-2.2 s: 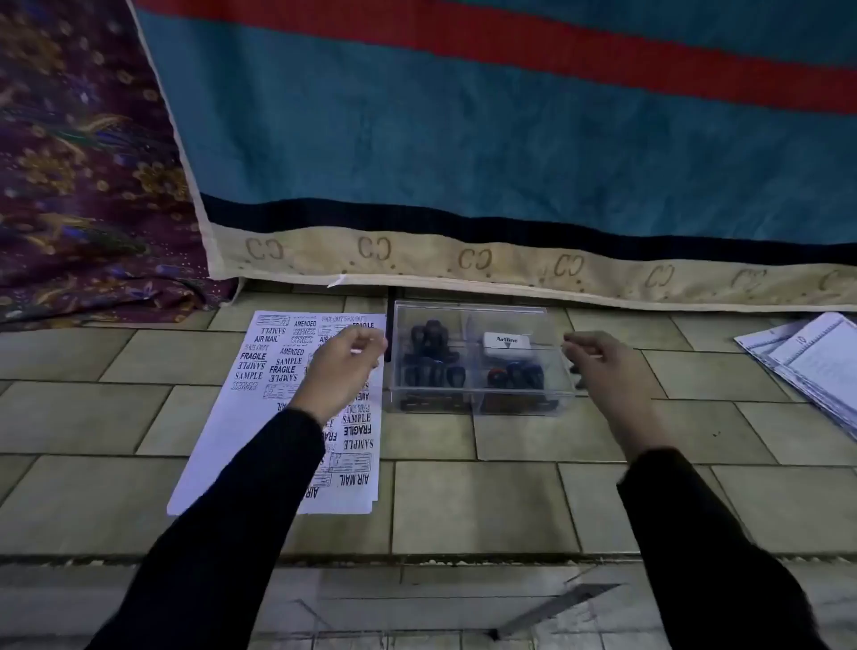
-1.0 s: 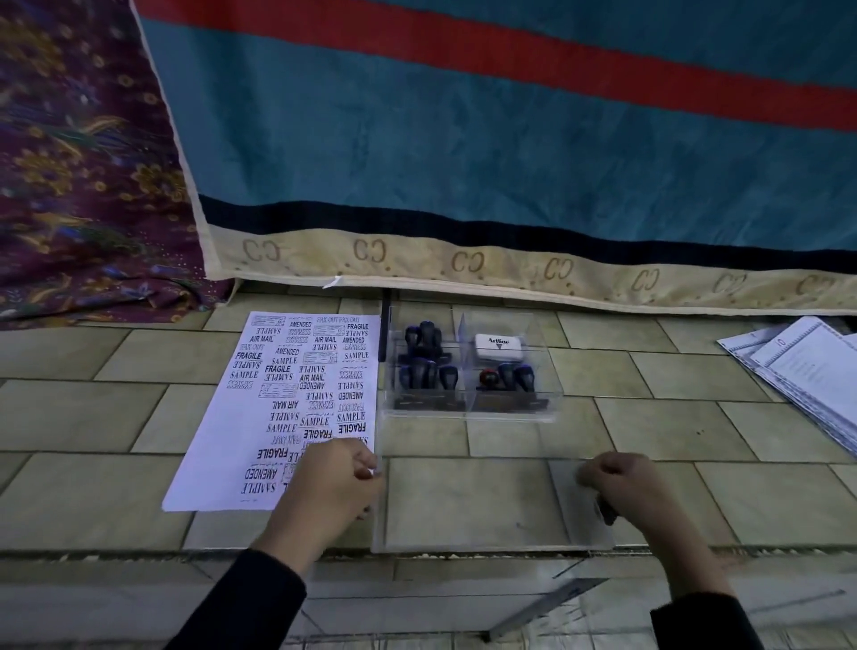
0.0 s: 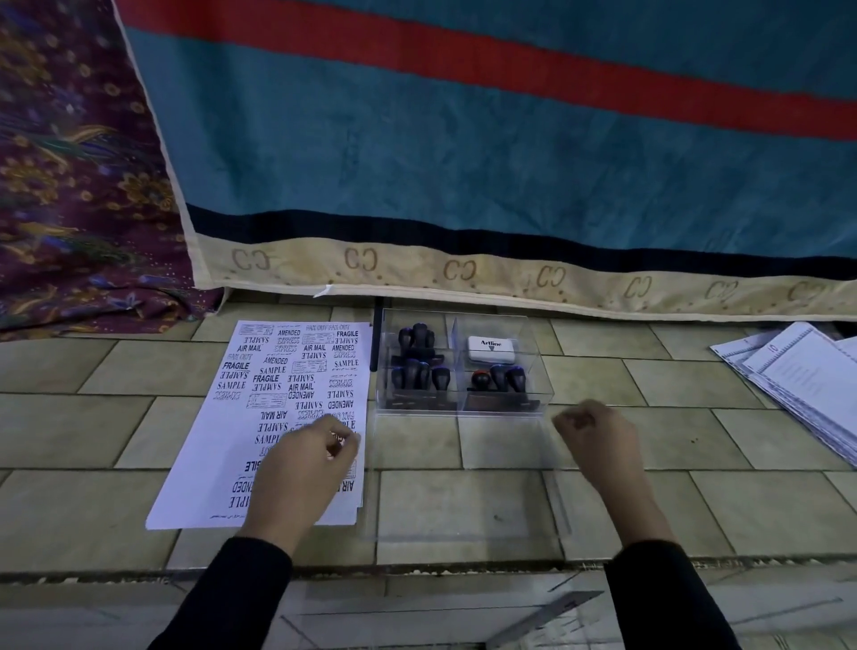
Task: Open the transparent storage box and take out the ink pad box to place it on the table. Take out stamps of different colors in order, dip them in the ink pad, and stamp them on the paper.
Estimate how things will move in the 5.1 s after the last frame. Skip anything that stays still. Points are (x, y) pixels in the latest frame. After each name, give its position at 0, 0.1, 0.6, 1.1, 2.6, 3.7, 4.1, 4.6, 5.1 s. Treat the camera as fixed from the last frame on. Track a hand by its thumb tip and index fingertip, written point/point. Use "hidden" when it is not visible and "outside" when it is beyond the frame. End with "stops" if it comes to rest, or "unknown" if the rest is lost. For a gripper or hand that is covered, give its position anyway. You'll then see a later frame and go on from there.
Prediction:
Artline ink pad box: (490, 348) (490, 348) (481, 347) (482, 343) (411, 459) (408, 459) (408, 454) (408, 448) (405, 455)
left hand: (355, 437)/(353, 442) (336, 423)/(339, 414) (346, 416)/(344, 398) (345, 416)/(344, 397) (407, 481)/(397, 425) (406, 483)/(395, 427) (408, 483)/(382, 398) (409, 487)/(376, 393) (393, 448)/(376, 397)
right hand: (556, 422)/(561, 427) (533, 363)/(535, 359) (487, 339)/(497, 345) (482, 351)/(489, 331) (421, 478)/(416, 434) (415, 476)/(416, 433) (424, 414)/(426, 420) (440, 418)/(438, 406) (451, 358)/(445, 357)

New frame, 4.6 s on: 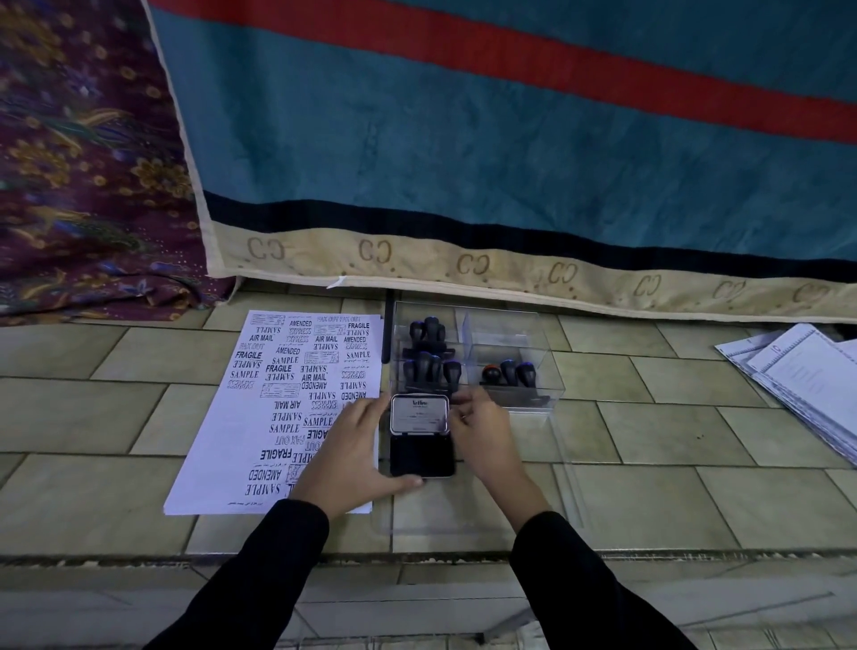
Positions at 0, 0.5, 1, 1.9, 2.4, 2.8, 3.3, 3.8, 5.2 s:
stamp with light blue top: (431, 330) (431, 330) (432, 325) (429, 423) (421, 442) (422, 438) (422, 443) (309, 382) (220, 383)
left hand: (424, 478)/(390, 385) (410, 438)/(392, 389) (361, 434)/(385, 413) (430, 481)/(398, 399) (430, 481)/(398, 398) (430, 486)/(400, 399) (305, 371)/(332, 365) (195, 412)/(212, 398) (197, 410)/(212, 395)
right hand: (453, 411)/(451, 399) (465, 351)/(459, 351) (432, 318)/(434, 321) (420, 427)/(423, 405) (413, 445)/(413, 418) (416, 437)/(415, 419) (417, 440)/(417, 422) (305, 373)/(305, 366) (244, 378)/(235, 376)

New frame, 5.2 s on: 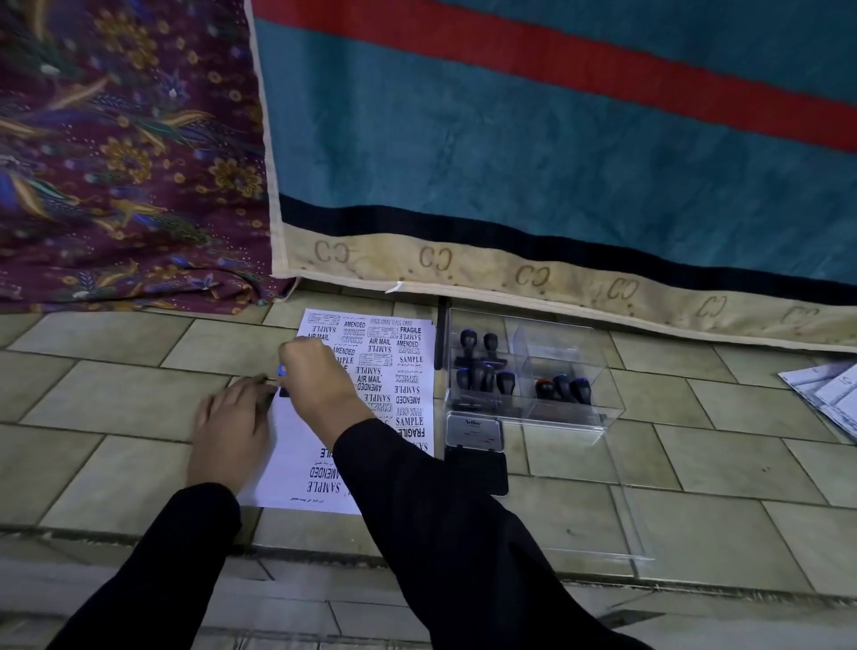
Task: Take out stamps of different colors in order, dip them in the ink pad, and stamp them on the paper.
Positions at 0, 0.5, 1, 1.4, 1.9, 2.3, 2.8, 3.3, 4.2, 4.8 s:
stamp with light blue top: (285, 379) (381, 314) (552, 342) (537, 353) stops
stamp with purple top: (469, 344) (469, 344) (469, 344) (469, 344) (469, 337) (470, 334) (493, 385) (487, 455) (485, 457) (302, 383)
left hand: (260, 405)/(273, 391) (256, 404)/(274, 393) (270, 409)/(276, 395) (269, 402)/(275, 394) (269, 404)/(277, 392) (276, 385)/(277, 363) (475, 497)/(444, 401) (475, 494)/(448, 416) (347, 371)/(364, 358) (261, 418)/(271, 404)
right hand: (306, 376)/(299, 374) (381, 313)/(393, 298) (555, 331)/(558, 323) (539, 341)/(531, 343) (477, 326)/(470, 327) (471, 329)/(471, 322) (482, 391)/(484, 363) (476, 452)/(473, 423) (475, 456)/(471, 428) (306, 379)/(306, 367)

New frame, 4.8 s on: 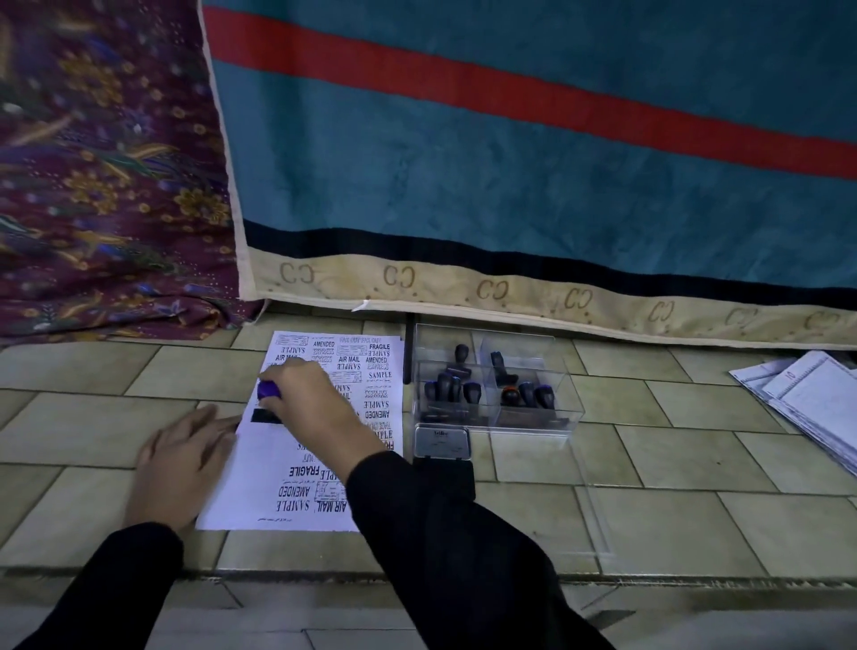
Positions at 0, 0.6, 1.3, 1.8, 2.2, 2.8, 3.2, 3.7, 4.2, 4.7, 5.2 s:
stamp with purple top: (268, 402) (250, 409) (256, 403) (525, 328) (525, 353) (524, 358) stops
stamp with dark blue labelled top: (461, 359) (461, 359) (461, 359) (461, 359) (461, 359) (461, 359) (461, 353) (456, 347) (453, 440) (452, 457) (452, 458)
left hand: (228, 440)/(239, 426) (229, 441)/(239, 424) (227, 443)/(237, 428) (233, 437)/(241, 428) (237, 438)/(244, 426) (296, 405)/(277, 382) (459, 503)/(415, 407) (455, 500)/(419, 415) (455, 505)/(421, 423) (456, 501)/(418, 419) (438, 469)/(414, 411)
right hand: (272, 397)/(272, 386) (262, 402)/(263, 398) (273, 398)/(269, 392) (528, 324)/(531, 311) (526, 344)/(528, 344) (501, 331)/(489, 329) (466, 345)/(461, 345) (460, 337)/(459, 325) (446, 440)/(444, 418) (445, 459)/(443, 436) (445, 462)/(448, 447)

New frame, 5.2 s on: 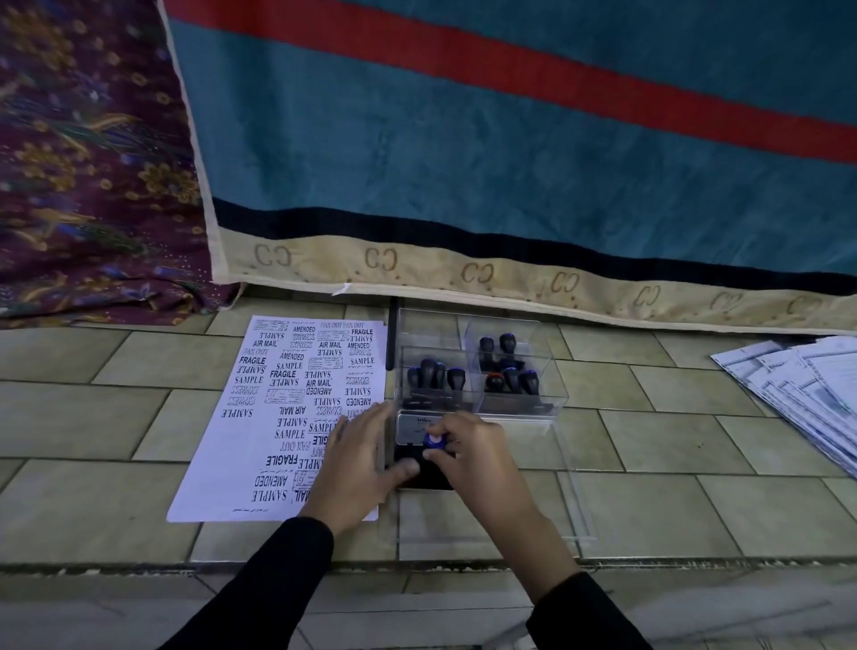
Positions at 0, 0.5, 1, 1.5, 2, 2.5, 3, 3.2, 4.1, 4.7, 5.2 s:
stamp with dark blue labelled top: (434, 446) (313, 391) (263, 393) (261, 394) (263, 396) (508, 306) (517, 334) (516, 334) (510, 345) stops
stamp with violet-blue top: (427, 371) (427, 371) (427, 371) (427, 371) (427, 371) (427, 371) (427, 371) (427, 371) (428, 369) (438, 395) (428, 452)
left hand: (418, 458)/(396, 398) (203, 409)/(214, 391) (207, 425)/(217, 403) (208, 425)/(217, 403) (206, 425)/(216, 405) (206, 425)/(219, 404) (210, 410)/(220, 395) (212, 407)/(201, 382) (430, 496)/(393, 401) stops
right hand: (426, 450)/(430, 435) (320, 383)/(315, 364) (270, 387)/(269, 386) (281, 386)/(283, 391) (277, 391)/(274, 396) (513, 301)/(514, 291) (523, 329)/(522, 325) (520, 329)/(521, 325) (429, 366)/(433, 365) (434, 397)/(436, 377) (420, 453)/(419, 430)

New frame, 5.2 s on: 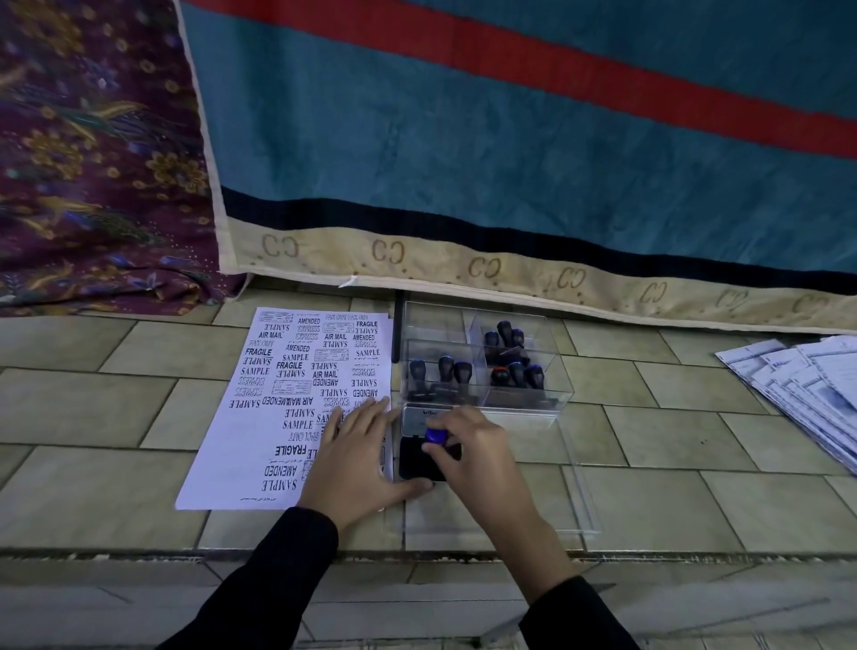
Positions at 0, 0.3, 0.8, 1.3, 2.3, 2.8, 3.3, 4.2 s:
stamp with violet-blue top: (435, 444) (433, 442) (428, 430) (269, 382) (259, 399) (258, 400) (372, 303) (528, 331)
left hand: (434, 482)/(400, 400) (434, 484)/(402, 399) (309, 399)/(322, 364) (197, 427)/(218, 402) (198, 423)/(218, 400) (197, 424)/(217, 403) (198, 423)/(222, 398) (400, 426)/(379, 384)
right hand: (426, 445)/(426, 422) (424, 441)/(426, 424) (420, 428)/(420, 403) (272, 380)/(269, 363) (265, 397)/(264, 386) (270, 398)/(264, 387) (375, 306)/(387, 285) (529, 327)/(525, 326)

